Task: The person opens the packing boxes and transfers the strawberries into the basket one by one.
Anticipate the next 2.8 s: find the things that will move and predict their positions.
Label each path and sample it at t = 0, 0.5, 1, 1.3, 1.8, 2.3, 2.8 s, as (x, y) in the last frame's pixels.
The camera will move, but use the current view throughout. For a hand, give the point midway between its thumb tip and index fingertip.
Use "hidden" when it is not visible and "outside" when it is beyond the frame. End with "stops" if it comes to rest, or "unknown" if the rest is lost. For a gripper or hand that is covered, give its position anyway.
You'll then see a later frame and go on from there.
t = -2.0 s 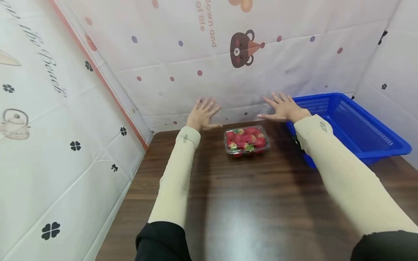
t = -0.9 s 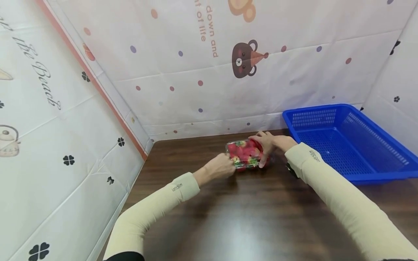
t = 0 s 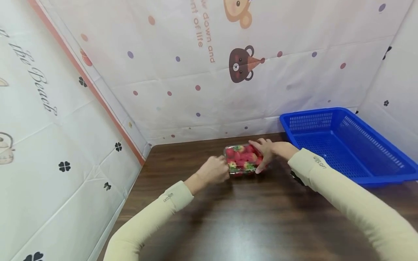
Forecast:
clear plastic clamshell box: (242, 159) (245, 159) (245, 158) (245, 158) (244, 158) (246, 153) (246, 150)
left hand: (226, 173) (228, 168) (228, 168) (229, 167) (228, 166) (230, 166) (225, 160)
right hand: (255, 157) (270, 165) unknown

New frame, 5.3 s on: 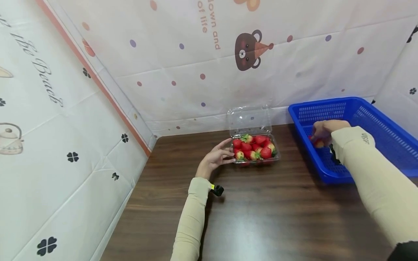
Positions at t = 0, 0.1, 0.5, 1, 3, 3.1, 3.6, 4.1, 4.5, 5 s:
red strawberry: (317, 143) (318, 146) (318, 150) (322, 156) stops
red strawberry: (260, 140) (260, 140) (260, 140) (260, 140) (323, 142) (323, 142) (319, 144) stops
right hand: (317, 143) (317, 144) (317, 141) (282, 119) (321, 141) (320, 142) (317, 142) (288, 119) (266, 157) (268, 156)

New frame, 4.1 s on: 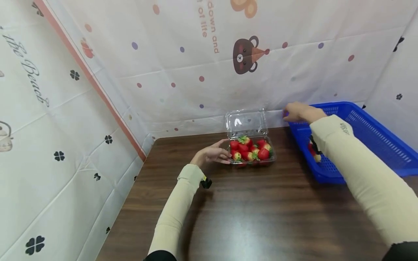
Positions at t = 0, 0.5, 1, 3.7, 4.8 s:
red strawberry: (263, 154) (264, 154) (261, 153) (322, 155) (322, 155)
right hand: (283, 121) (262, 157) (264, 156) (296, 116) (262, 150)

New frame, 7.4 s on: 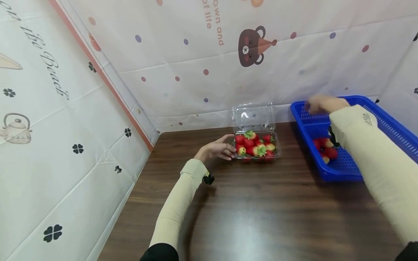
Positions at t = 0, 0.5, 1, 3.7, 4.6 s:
red strawberry: (251, 136) (251, 136) (252, 137) hidden (318, 138)

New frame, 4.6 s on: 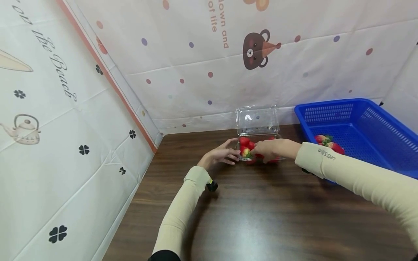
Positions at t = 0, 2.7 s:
red strawberry: (261, 153) (354, 156)
right hand: (261, 162) (292, 106)

